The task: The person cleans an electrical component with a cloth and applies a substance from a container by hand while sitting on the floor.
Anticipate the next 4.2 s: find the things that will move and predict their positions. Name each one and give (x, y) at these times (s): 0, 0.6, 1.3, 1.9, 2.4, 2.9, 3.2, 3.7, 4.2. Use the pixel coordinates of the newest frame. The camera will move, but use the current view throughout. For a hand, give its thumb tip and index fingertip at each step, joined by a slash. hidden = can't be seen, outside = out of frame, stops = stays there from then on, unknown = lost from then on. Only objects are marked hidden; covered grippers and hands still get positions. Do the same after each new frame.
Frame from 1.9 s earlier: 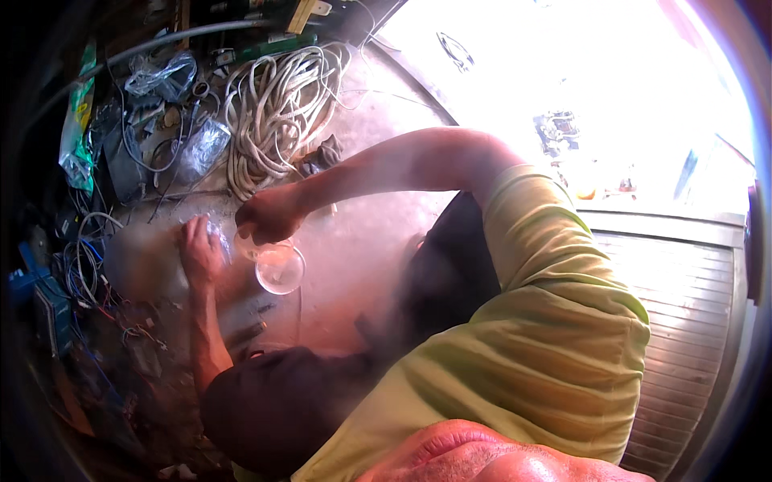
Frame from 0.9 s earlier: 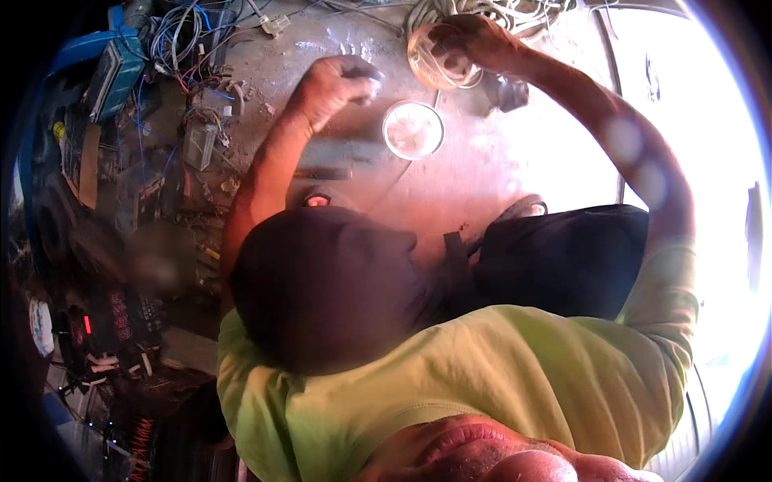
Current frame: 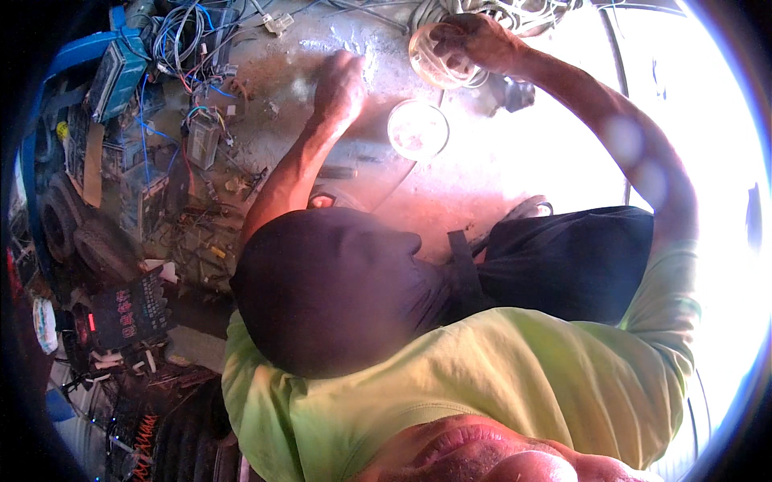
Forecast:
clear plastic jar of white substance: (417, 130) (417, 130) (417, 130) (417, 130) (381, 74) (382, 69) (364, 75) (357, 79) (374, 66)
round translucent orange lid: (444, 55) (446, 57) (434, 61) (322, 79) (330, 69) (360, 76) (364, 75) (354, 84) (353, 70)
left hand: (354, 74)/(357, 60) (365, 72)/(367, 66) (390, 92)/(390, 88) (299, 92)/(304, 90) (327, 95)/(316, 85) (379, 93)/(360, 67) (387, 91)/(352, 47) (335, 78)/(360, 47) (334, 62)/(350, 39)
right hand: (441, 47)/(431, 35) (446, 50)/(438, 41) (436, 55)/(418, 46) (456, 154)/(404, 92) (401, 106)/(385, 42) (396, 99)/(371, 26) (385, 102)/(350, 26) (377, 107)/(342, 25) (379, 43)/(388, 2)

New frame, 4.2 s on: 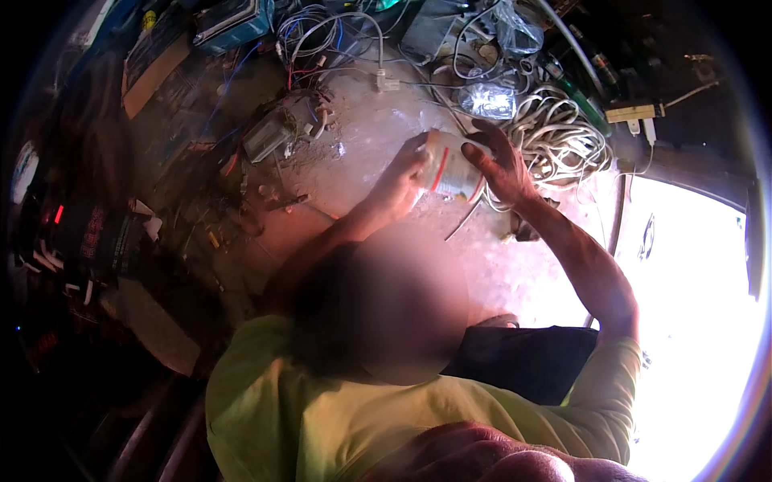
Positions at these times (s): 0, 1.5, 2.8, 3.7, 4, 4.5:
left hand: (423, 148)/(438, 133) (347, 26)/(344, 17) (453, 165)/(448, 171) (475, 224)/(477, 218) (442, 169)/(445, 166) (413, 168)/(429, 159)
right hand: (464, 152)/(480, 120) (480, 153)/(467, 160) (502, 148)/(492, 149) (524, 143)/(512, 141) (517, 137)/(504, 135) (484, 148)/(477, 150)

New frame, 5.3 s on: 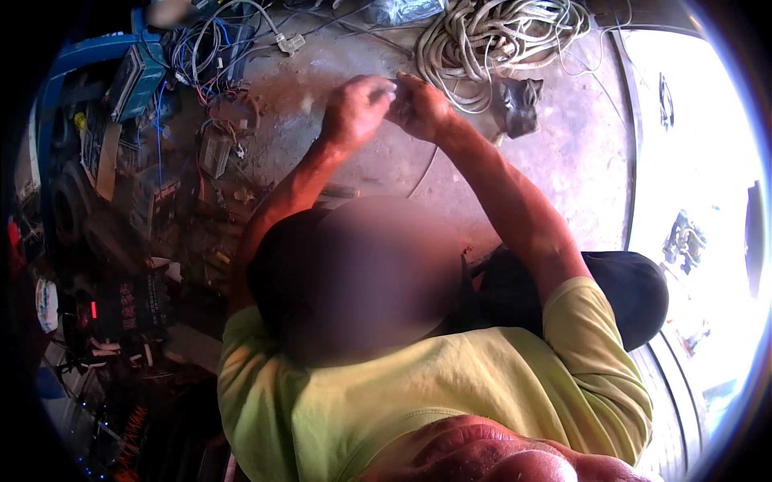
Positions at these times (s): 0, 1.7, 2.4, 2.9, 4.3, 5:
left hand: (386, 93)/(389, 82) (365, 102)/(364, 93) (372, 102)/(377, 93) (383, 94)/(384, 86) (374, 98)/(375, 90) (354, 106)/(351, 102)
right hand: (403, 76)/(389, 83) (400, 82)/(393, 94) (403, 91)/(404, 96) (390, 108)/(388, 95) (401, 85)/(398, 87) (404, 86)/(403, 95)

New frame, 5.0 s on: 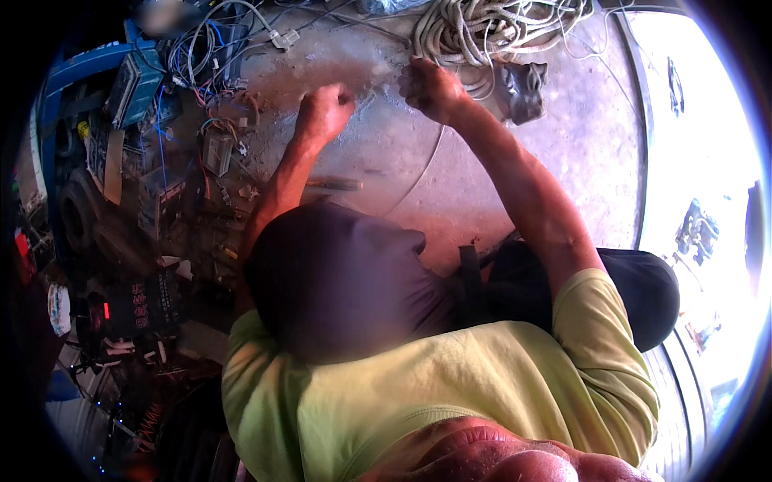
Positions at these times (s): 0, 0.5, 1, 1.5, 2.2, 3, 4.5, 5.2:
left hand: (353, 98)/(351, 94) (366, 83)/(361, 80) (371, 87)/(373, 82) (368, 84)/(367, 78) (373, 86)/(373, 77) (391, 86)/(389, 77) (397, 81)/(400, 72) (360, 88)/(363, 79)

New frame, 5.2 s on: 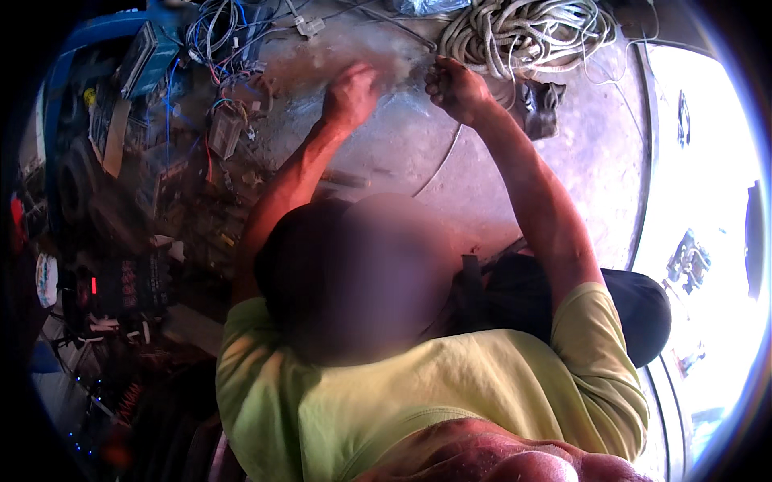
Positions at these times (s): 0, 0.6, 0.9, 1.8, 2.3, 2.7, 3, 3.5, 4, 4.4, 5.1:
pale yellowish cloth scrap: hidden hidden hidden hidden hidden hidden hidden hidden (219, 165) (212, 178) (355, 95)
left hand: (379, 85)/(383, 77) (401, 84)/(407, 71) (388, 76)/(388, 66) (396, 84)/(399, 84) (411, 77)/(416, 68) (363, 99)/(364, 99) (373, 83)/(372, 76) (238, 169)/(238, 173) (222, 174)/(219, 176) (211, 187)/(208, 187) (351, 114)/(360, 108)
right hand: (431, 66)/(432, 78) (416, 84)/(410, 78) (425, 73)/(424, 83) (430, 62)/(425, 71) (415, 81)/(409, 75) (437, 59)/(445, 77) (428, 39)/(438, 55) (365, 32)/(383, 43) (358, 50)/(376, 60) (351, 62)/(368, 73) (363, 104)/(366, 122)

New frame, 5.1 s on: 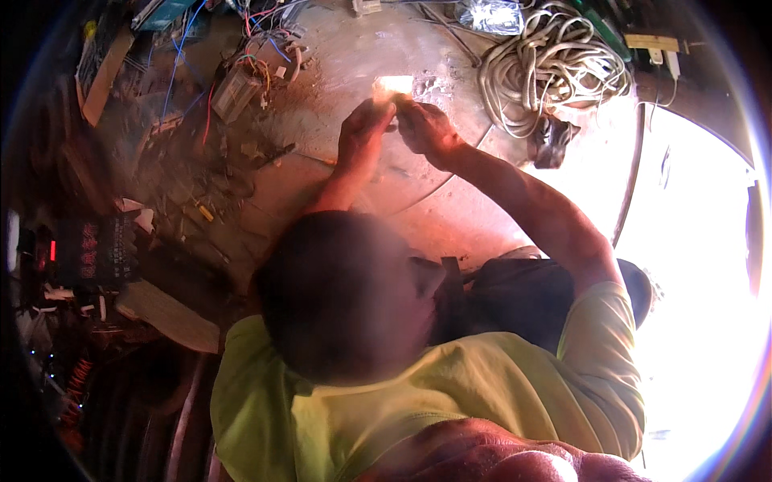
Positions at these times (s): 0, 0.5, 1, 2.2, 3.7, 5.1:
pale yellowish cloth scrap: (393, 88) (366, 34) (382, 30) (433, 93) (410, 98) (386, 106)
left hand: (385, 106)/(392, 102) (359, 32)/(353, 23) (378, 26)/(375, 14) (423, 87)/(434, 85) (411, 98)/(402, 94) (382, 99)/(376, 95)
right hand: (399, 99)/(397, 118) (426, 111)/(438, 135) (417, 125)/(422, 149) (408, 135)/(413, 160) (406, 113)/(424, 132) (446, 106)/(456, 126)

